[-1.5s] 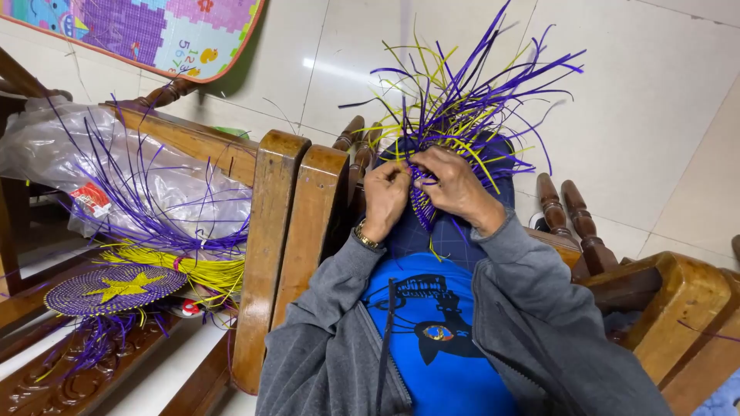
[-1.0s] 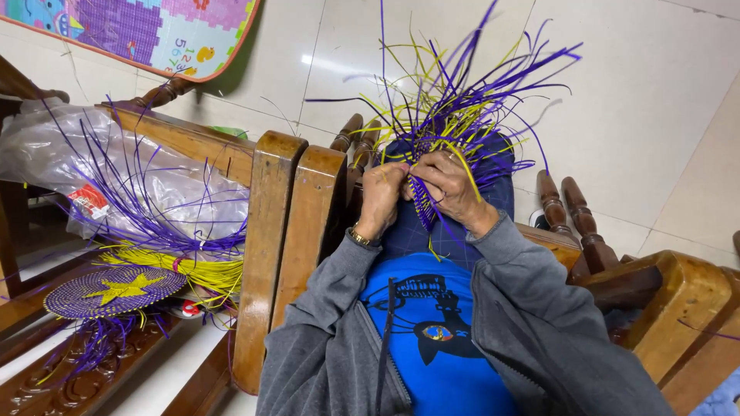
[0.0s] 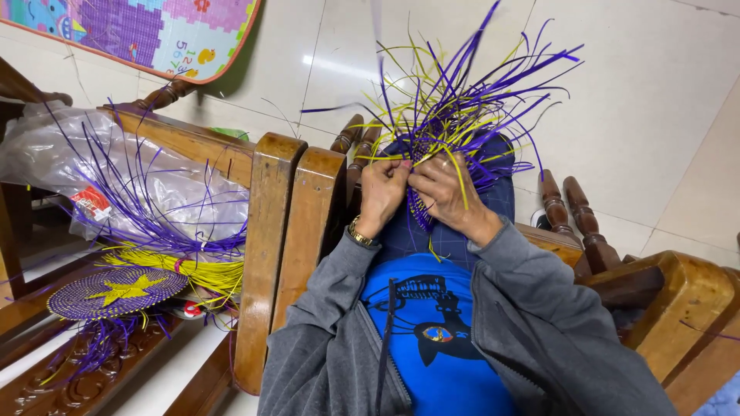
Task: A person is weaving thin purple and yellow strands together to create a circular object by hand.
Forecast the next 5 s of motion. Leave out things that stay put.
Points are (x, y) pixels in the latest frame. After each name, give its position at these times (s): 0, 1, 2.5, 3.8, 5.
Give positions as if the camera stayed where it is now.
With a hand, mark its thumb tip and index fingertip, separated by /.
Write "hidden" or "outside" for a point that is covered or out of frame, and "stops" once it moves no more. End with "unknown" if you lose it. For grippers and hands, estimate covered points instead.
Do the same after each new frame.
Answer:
unfinished purple and yellow weaving with loose strands: (428, 153) (430, 157) (422, 176) (413, 168) (418, 172)
left hand: (405, 166)/(408, 166) (404, 167)/(407, 166) (397, 203)/(392, 208) (396, 203)/(385, 188) (404, 198)/(400, 195)
right hand: (410, 182)/(406, 182) (416, 175)/(419, 181) (406, 209)/(403, 210) (404, 194)/(396, 178) (407, 201)/(410, 203)

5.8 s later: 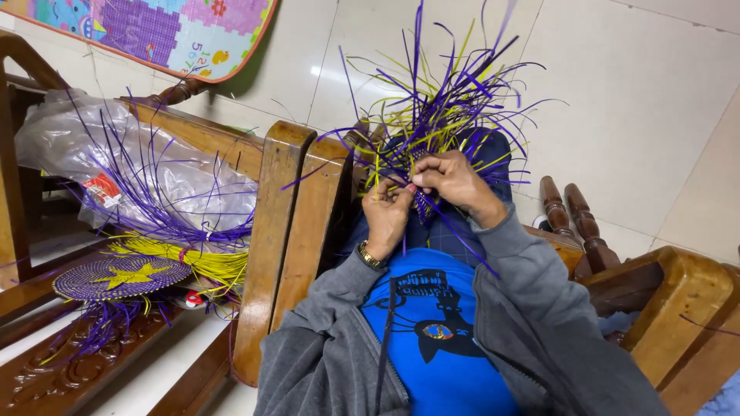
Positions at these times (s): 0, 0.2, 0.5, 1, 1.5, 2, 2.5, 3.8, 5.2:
left hand: (413, 185)/(407, 180) (396, 198)/(397, 200) (416, 201)/(409, 201) (403, 199)/(383, 186) (395, 178)/(398, 182) (400, 189)/(406, 186) (401, 185)/(403, 190) (397, 179)/(401, 185) (403, 184)/(409, 183)
right hand: (418, 178)/(413, 178) (400, 199)/(389, 204) (355, 282)/(357, 284) (420, 194)/(417, 182) (416, 190)/(405, 183) (407, 194)/(403, 181) (408, 176)/(416, 177) (398, 187)/(407, 192) (426, 172)/(427, 163)

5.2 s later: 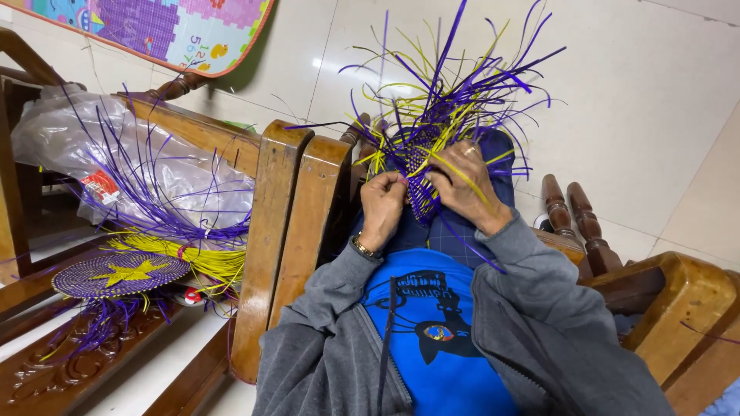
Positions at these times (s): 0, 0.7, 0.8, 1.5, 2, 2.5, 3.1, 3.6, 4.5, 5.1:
unfinished purple and yellow weaving with loose strands: (424, 162) (422, 159) (421, 159) (424, 157) (427, 159) (419, 152) (425, 158) (431, 152) (439, 157) (425, 159)
left hand: (404, 183)/(410, 182) (402, 183)/(410, 181) (401, 180)/(407, 178) (403, 182)/(406, 178) (408, 178)/(411, 184) (410, 174)/(412, 176) (419, 177)/(413, 172) (411, 184)/(416, 180) (415, 177)/(415, 173) (410, 171)/(413, 171)
right hand: (427, 172)/(429, 163) (414, 187)/(406, 186) (413, 186)/(407, 185) (415, 182)/(408, 173) (422, 183)/(414, 186) (412, 175)/(411, 169) (421, 185)/(414, 184) (420, 180)/(407, 172) (418, 192)/(411, 180) (407, 199)/(408, 201)

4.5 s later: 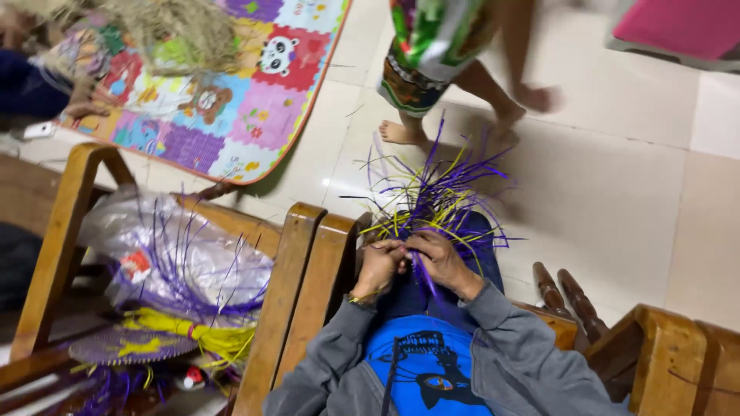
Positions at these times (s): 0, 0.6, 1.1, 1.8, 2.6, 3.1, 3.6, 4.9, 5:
left hand: (407, 249)/(407, 246) (403, 243)/(405, 244) (401, 242)/(403, 243) (406, 238)/(410, 242) (407, 244)/(407, 249) (408, 246)/(403, 261) stops
right hand: (409, 252)/(402, 243) (399, 254)/(400, 257) (399, 264)/(397, 263) (406, 263)/(397, 265) (406, 266)/(403, 265) (406, 269)/(405, 276) (407, 269)/(406, 277) (420, 275)/(417, 276) (421, 274)/(419, 277)

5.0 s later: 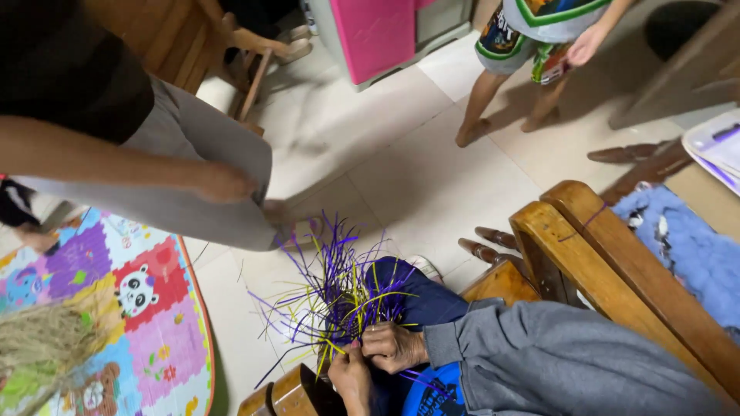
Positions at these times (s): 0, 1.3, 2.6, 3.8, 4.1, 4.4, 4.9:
unfinished purple and yellow weaving with loose strands: (346, 322) (349, 315) (352, 304) (346, 310) stops
left hand: (353, 342)/(361, 349) (355, 341)/(357, 349) (347, 340)/(358, 347) (354, 339)/(356, 336) stops
right hand: (370, 351)/(371, 355) (369, 348)/(368, 351) (363, 340)/(352, 334) (342, 327)/(342, 329) (338, 325)/(339, 329) (344, 314)/(344, 314) (345, 316)/(352, 316)

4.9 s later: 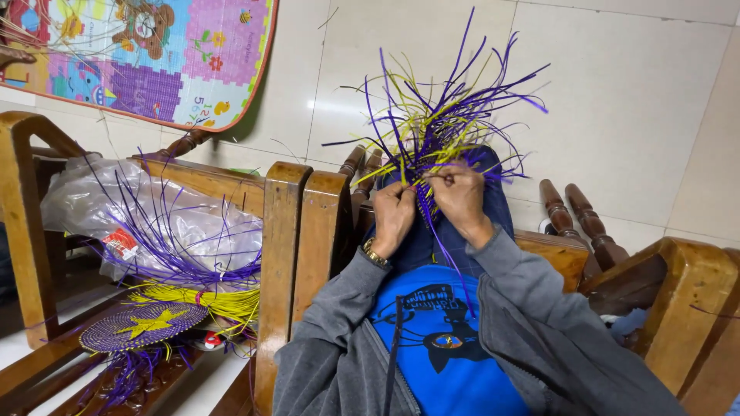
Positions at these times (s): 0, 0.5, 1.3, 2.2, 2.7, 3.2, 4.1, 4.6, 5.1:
unfinished purple and yellow weaving with loose strands: (425, 169) (424, 168) (435, 165) (434, 156) (438, 158) (429, 157) (423, 165) (425, 165) (427, 155)
left hand: (409, 189)/(415, 190) (409, 188)/(418, 187) (409, 187)/(416, 185) (400, 183)/(407, 185) (412, 181)/(411, 175) (410, 174)/(410, 174) (403, 180)/(403, 179) (410, 181)/(409, 184) (409, 177)/(413, 171)
right hand: (426, 174)/(433, 182) (413, 183)/(415, 181) (417, 186)/(416, 185) (442, 201)/(428, 183) (430, 178)/(425, 174) (426, 169)/(420, 173) (414, 172)/(413, 166) (423, 184)/(415, 188) (418, 172)/(409, 166)

